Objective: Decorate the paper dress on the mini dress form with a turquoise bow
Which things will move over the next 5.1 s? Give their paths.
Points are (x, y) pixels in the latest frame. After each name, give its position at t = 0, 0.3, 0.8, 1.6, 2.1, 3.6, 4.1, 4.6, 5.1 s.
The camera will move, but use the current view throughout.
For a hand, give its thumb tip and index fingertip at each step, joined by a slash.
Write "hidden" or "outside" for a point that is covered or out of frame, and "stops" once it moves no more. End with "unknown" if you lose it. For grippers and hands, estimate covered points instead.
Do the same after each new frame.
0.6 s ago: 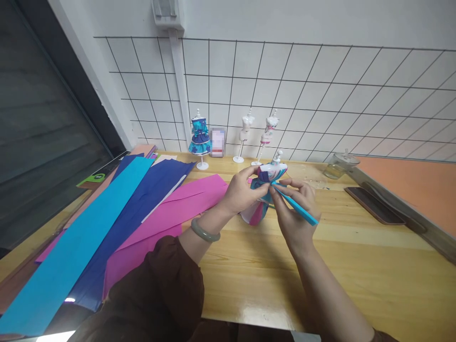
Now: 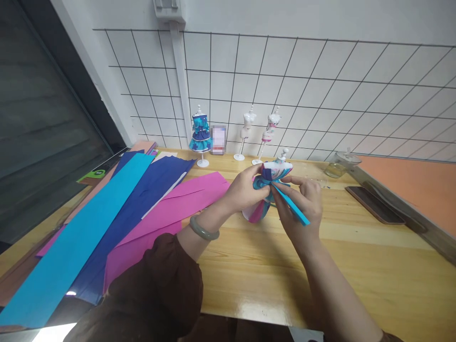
narrow turquoise paper strip: (284, 197) (281, 196) (276, 197) (275, 196) (274, 183) (273, 183) (272, 183) (274, 184) (275, 186)
left hand: (269, 186)/(276, 171) (267, 183)/(277, 169) (268, 182)/(279, 169) (267, 184)/(279, 170) (273, 183)/(272, 169) (266, 180)/(265, 168) (266, 180)/(265, 169) stops
right hand: (276, 192)/(273, 186) (276, 193)/(272, 185) (273, 194)/(268, 186) (272, 197)/(268, 186) (263, 197)/(261, 187) (274, 194)/(271, 186) (277, 192)/(274, 188) (277, 193)/(277, 190) (276, 193)/(277, 193)

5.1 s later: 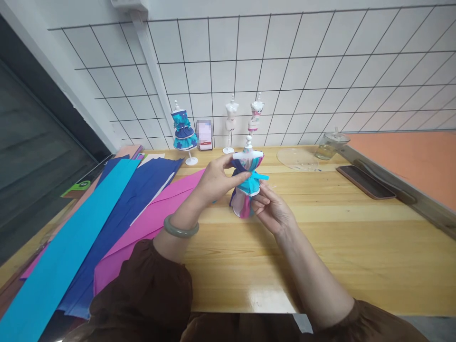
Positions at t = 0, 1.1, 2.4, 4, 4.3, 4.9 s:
narrow turquoise paper strip: (257, 177) (255, 172) (255, 172) (254, 173) (254, 173) (248, 177)
right hand: (260, 184)/(262, 183) (249, 190)/(259, 173) unknown

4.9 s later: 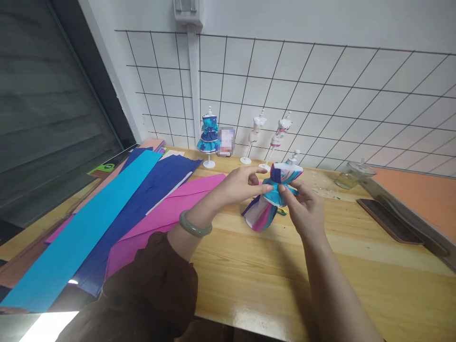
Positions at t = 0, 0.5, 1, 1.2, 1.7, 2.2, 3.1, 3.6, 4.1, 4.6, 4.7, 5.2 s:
mini dress form with striped paper dress: (274, 193) (272, 195) (272, 195) (271, 193) (272, 195) (272, 194) (271, 194) (267, 190) (246, 168) (219, 145) (210, 134) (195, 124)
narrow turquoise paper strip: (273, 191) (267, 193) (269, 200) (271, 199) (287, 203) (294, 207) (286, 205) (256, 201) (243, 163) (216, 137) (207, 127) (188, 111)
left hand: (274, 188)/(271, 173) (274, 186)/(282, 171) (277, 189)/(279, 172) (276, 187)/(277, 172) (278, 189)/(282, 174) (276, 188)/(279, 176) (275, 191)/(285, 175) (274, 185)/(276, 175) (247, 158)/(242, 146) (217, 133)/(208, 125) (208, 125)/(196, 117) (186, 110)/(171, 101)

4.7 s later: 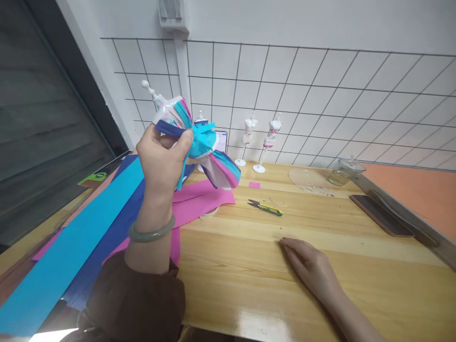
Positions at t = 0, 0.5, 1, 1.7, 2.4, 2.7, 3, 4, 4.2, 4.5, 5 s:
mini dress form with striped paper dress: (198, 141) (181, 133) (169, 130) (176, 133) (177, 134) (179, 133) (188, 136) (197, 144) (198, 144) (200, 146) (237, 172)
narrow turquoise paper strip: (195, 134) (172, 120) (163, 116) (171, 119) (171, 119) (172, 120) (183, 123) (200, 131) (200, 131) (203, 133) (244, 164)
pink paper sheets: (182, 207) (182, 207) (189, 197) (196, 191) (160, 207) (145, 214) stops
thin roll of double-sided tape: (209, 209) (209, 209) (209, 209) (209, 209) (209, 209) (209, 209) (209, 209) (207, 205) (207, 205) (209, 207) (224, 223)
white tape backing strip: hidden hidden (199, 211) (199, 211) (199, 211) (199, 211) (207, 208) hidden hidden (235, 242) (230, 274)
left hand: (195, 132)/(183, 125) (170, 119)/(154, 111) (156, 115)/(142, 106) (166, 118)/(153, 109) (169, 119)/(157, 110) (170, 119)/(155, 110) (178, 123)/(168, 116) (191, 133)/(186, 125) (191, 134)/(187, 126) (195, 134)/(190, 128) (238, 163)/(235, 145)
right hand: (287, 250)/(280, 244) (244, 243)/(236, 239) (222, 196)/(214, 186) (210, 193)/(205, 173) unknown

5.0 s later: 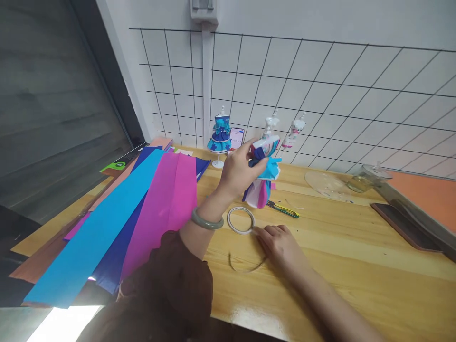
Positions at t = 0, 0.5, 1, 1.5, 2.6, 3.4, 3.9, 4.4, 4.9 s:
narrow turquoise paper strip: (271, 162) (279, 163) (297, 160) (295, 161) (261, 210) stops
thin roll of double-sided tape: (241, 219) (244, 220) (249, 220) (252, 221) (254, 220) (246, 213) stops
white tape backing strip: (248, 270) (243, 274) (246, 269) (246, 267) (252, 268) (301, 281) (270, 229) (259, 229) (254, 236)
left hand: (265, 160)/(264, 142) (264, 163)/(259, 140) (272, 159)/(270, 148) (270, 160)/(268, 148) (249, 182)/(247, 175) (251, 223)/(265, 208) (261, 227)/(260, 227) (269, 234)/(259, 229) (265, 238)/(255, 226)
right hand: (260, 235)/(254, 233) (258, 233)/(255, 237) (262, 234)/(255, 236) (263, 236)/(257, 237) (268, 233)/(257, 225) (274, 235)/(270, 212) (279, 230)/(275, 217) (255, 257)/(240, 246) (254, 259)/(243, 255)

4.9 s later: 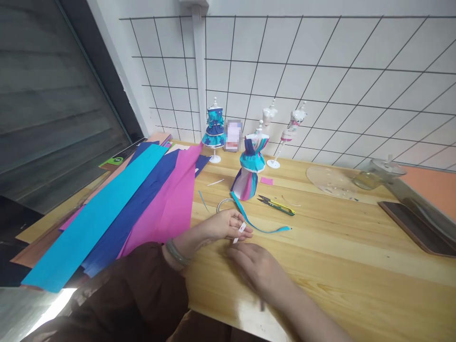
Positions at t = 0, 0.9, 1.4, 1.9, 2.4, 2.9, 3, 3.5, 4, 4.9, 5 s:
yellow and black thread snips: (278, 205) (267, 226) (262, 238) (269, 229) (266, 227) (261, 231) (260, 231) (260, 231) (260, 234) (282, 243) (292, 244)
white tape backing strip: (240, 233) (227, 263) (230, 271) (225, 272) (230, 268) (231, 269) (230, 269) (230, 270) (227, 270) (242, 251) (238, 255)
left hand: (250, 235)/(243, 223) (254, 240)/(251, 224) (254, 249)/(256, 231) (254, 252)/(253, 236) (251, 247)/(254, 227) (251, 250)/(255, 227) (251, 252)/(255, 229) (251, 253)/(255, 231) (250, 251)/(253, 225) (231, 235)/(247, 207) (229, 235)/(246, 207)
right hand: (237, 256)/(227, 251) (261, 229)/(264, 230) (255, 238)/(251, 234) (257, 230)/(255, 235) (270, 226)/(266, 239) (266, 232)/(272, 250) (265, 232)/(272, 250) (263, 231)/(275, 250) (265, 235)/(274, 252) (284, 247)/(296, 263) (296, 246)/(306, 263)

